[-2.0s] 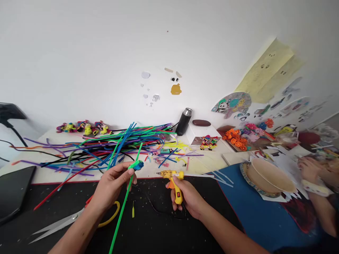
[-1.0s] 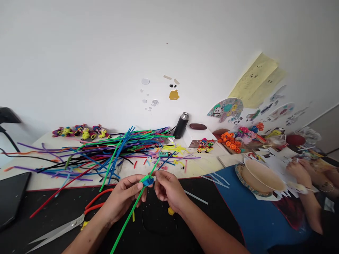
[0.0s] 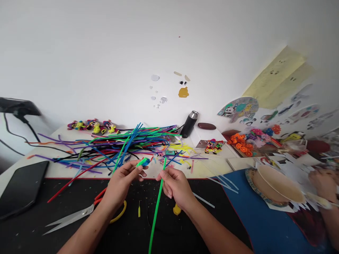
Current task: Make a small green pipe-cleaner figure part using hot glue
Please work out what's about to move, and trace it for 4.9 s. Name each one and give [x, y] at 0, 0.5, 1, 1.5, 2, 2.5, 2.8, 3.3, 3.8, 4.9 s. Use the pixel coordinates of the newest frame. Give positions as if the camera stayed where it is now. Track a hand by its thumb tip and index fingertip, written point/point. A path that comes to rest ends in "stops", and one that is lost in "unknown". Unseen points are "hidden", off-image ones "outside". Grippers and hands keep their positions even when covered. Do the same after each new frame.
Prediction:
small green and blue pipe-cleaner figure part: [143, 163] [148, 167] [150, 168] [152, 170] [153, 171] [154, 170] [154, 171] [154, 172] [154, 172] [151, 173]
long green pipe cleaner: [157, 205] [159, 212] [165, 216] [166, 220] [167, 222] [168, 223] [169, 223] [170, 225] [171, 226] [190, 225]
left hand: [144, 166]/[144, 164] [150, 171]/[150, 164] [151, 174]/[150, 166] [152, 176]/[151, 167] [153, 178]/[152, 170] [150, 172]/[152, 170] [150, 172]/[151, 170] [152, 173]/[152, 171] [153, 173]/[152, 172] [149, 173]/[149, 171]
right hand: [161, 169]/[158, 181] [151, 182]/[152, 193] [151, 184]/[155, 197] [150, 186]/[155, 197] [150, 186]/[155, 199] [151, 186]/[157, 199] [151, 187]/[157, 199] [152, 189]/[159, 200] [151, 189]/[158, 200] [153, 182]/[156, 192]

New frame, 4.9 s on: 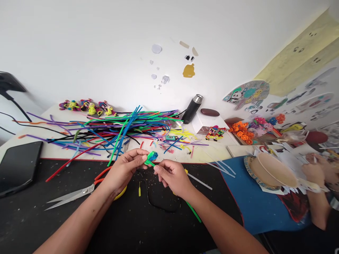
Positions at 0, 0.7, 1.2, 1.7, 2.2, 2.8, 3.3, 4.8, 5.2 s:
small green and blue pipe-cleaner figure part: [151, 157] [151, 160] [153, 160] [152, 160] [152, 162] [153, 163] [153, 165] stops
long green pipe cleaner: [190, 206] [190, 207] [192, 209] [193, 211] [193, 212] [193, 213] [192, 212] [194, 216] [192, 214]
left hand: [149, 157]/[149, 155] [150, 159]/[150, 157] [151, 160]/[152, 158] [151, 161]/[151, 158] [151, 162]/[152, 159] [151, 164]/[152, 160] [152, 167]/[153, 164] stops

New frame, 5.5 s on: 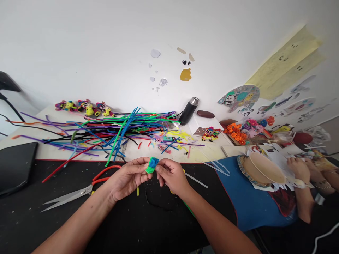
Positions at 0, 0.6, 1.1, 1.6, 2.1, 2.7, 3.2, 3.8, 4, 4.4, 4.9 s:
small green and blue pipe-cleaner figure part: [152, 165] [152, 165] [151, 165] [153, 164] [158, 160] [157, 161] [155, 162] [153, 167] [150, 166] [147, 162] [148, 163]
long green pipe cleaner: [188, 207] [189, 208] [183, 201] [181, 200] [175, 198] [169, 203] [174, 203] [184, 204] [189, 201] [152, 165] [152, 169]
left hand: [151, 167]/[151, 162] [151, 166]/[152, 160] [151, 167]/[153, 160] [152, 165]/[154, 161] [151, 160]/[149, 154] [155, 171]/[151, 163] [152, 171]/[158, 155] [148, 167]/[160, 163] [147, 167]/[156, 162] [149, 167]/[149, 160] [152, 167]/[154, 154]
right hand: [155, 166]/[155, 171] [155, 166]/[152, 165] [154, 167]/[150, 168] [156, 166]/[152, 168] [160, 162]/[160, 168] [159, 163]/[162, 170] [157, 163]/[158, 168] [157, 163]/[156, 169] [157, 165]/[154, 171] [155, 167]/[152, 173] [154, 171]/[153, 180]

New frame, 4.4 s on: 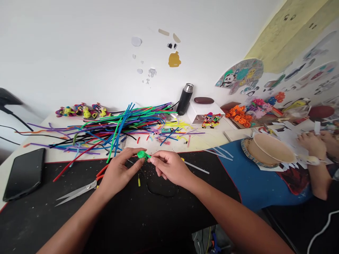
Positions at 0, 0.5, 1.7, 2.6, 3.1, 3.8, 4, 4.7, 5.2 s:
small green and blue pipe-cleaner figure part: [142, 155] [144, 156] [143, 159] [148, 171] [148, 172] [141, 158] [139, 157] [139, 158] [142, 161]
long green pipe cleaner: [148, 157] [149, 161] [148, 164] [155, 160] [180, 178] [176, 187] [176, 189] [181, 193] [145, 167]
left hand: [144, 159]/[145, 152] [147, 159]/[150, 147] [144, 161]/[143, 158] [144, 172]/[143, 168] [143, 175]/[141, 171] [140, 162]/[133, 160] [139, 159]/[133, 158] [140, 159]/[133, 158] [141, 164]/[136, 162]
right hand: [150, 159]/[149, 165] [150, 163]/[151, 171] [150, 168]/[150, 169] [144, 163]/[146, 165] [140, 164]/[146, 167] [143, 161]/[146, 168] [144, 162]/[143, 167] [145, 167]/[145, 172] [144, 172]/[146, 175]

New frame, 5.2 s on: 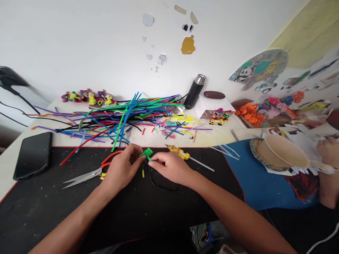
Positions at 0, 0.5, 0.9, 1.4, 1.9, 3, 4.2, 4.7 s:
small green and blue pipe-cleaner figure part: [147, 153] [147, 159] [148, 164] [153, 168] [150, 161] [146, 153] hidden [152, 170]
long green pipe cleaner: [149, 159] [150, 159] [151, 166] [163, 171] [178, 177] [147, 159] hidden [159, 160]
left hand: [146, 156]/[141, 154] [146, 162]/[145, 160] [147, 164]/[146, 165] [147, 170]/[146, 170] [144, 165]/[135, 166] [142, 155]/[139, 155] [144, 166]/[147, 168] [142, 171]/[146, 176]

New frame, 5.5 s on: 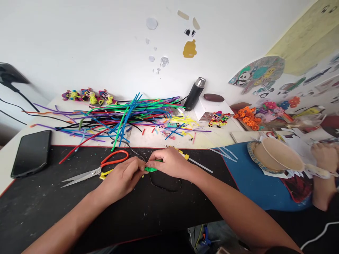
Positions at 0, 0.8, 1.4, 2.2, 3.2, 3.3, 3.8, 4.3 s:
small green and blue pipe-cleaner figure part: [150, 169] [151, 170] [149, 156] [142, 155] [142, 154] [143, 154] [146, 157] [144, 157]
left hand: [143, 169]/[144, 173] [141, 170]/[145, 176] [144, 157]/[143, 157] [143, 158]/[143, 151] [144, 154]/[146, 149] [145, 154]/[147, 149] [147, 158]/[149, 151] [149, 160]/[150, 151]
right hand: [145, 165]/[149, 167] [143, 165]/[151, 169] [148, 150]/[154, 159] [147, 156]/[145, 163] [142, 162]/[141, 169] [142, 162]/[141, 169] [144, 164]/[143, 172] [145, 163]/[149, 173]

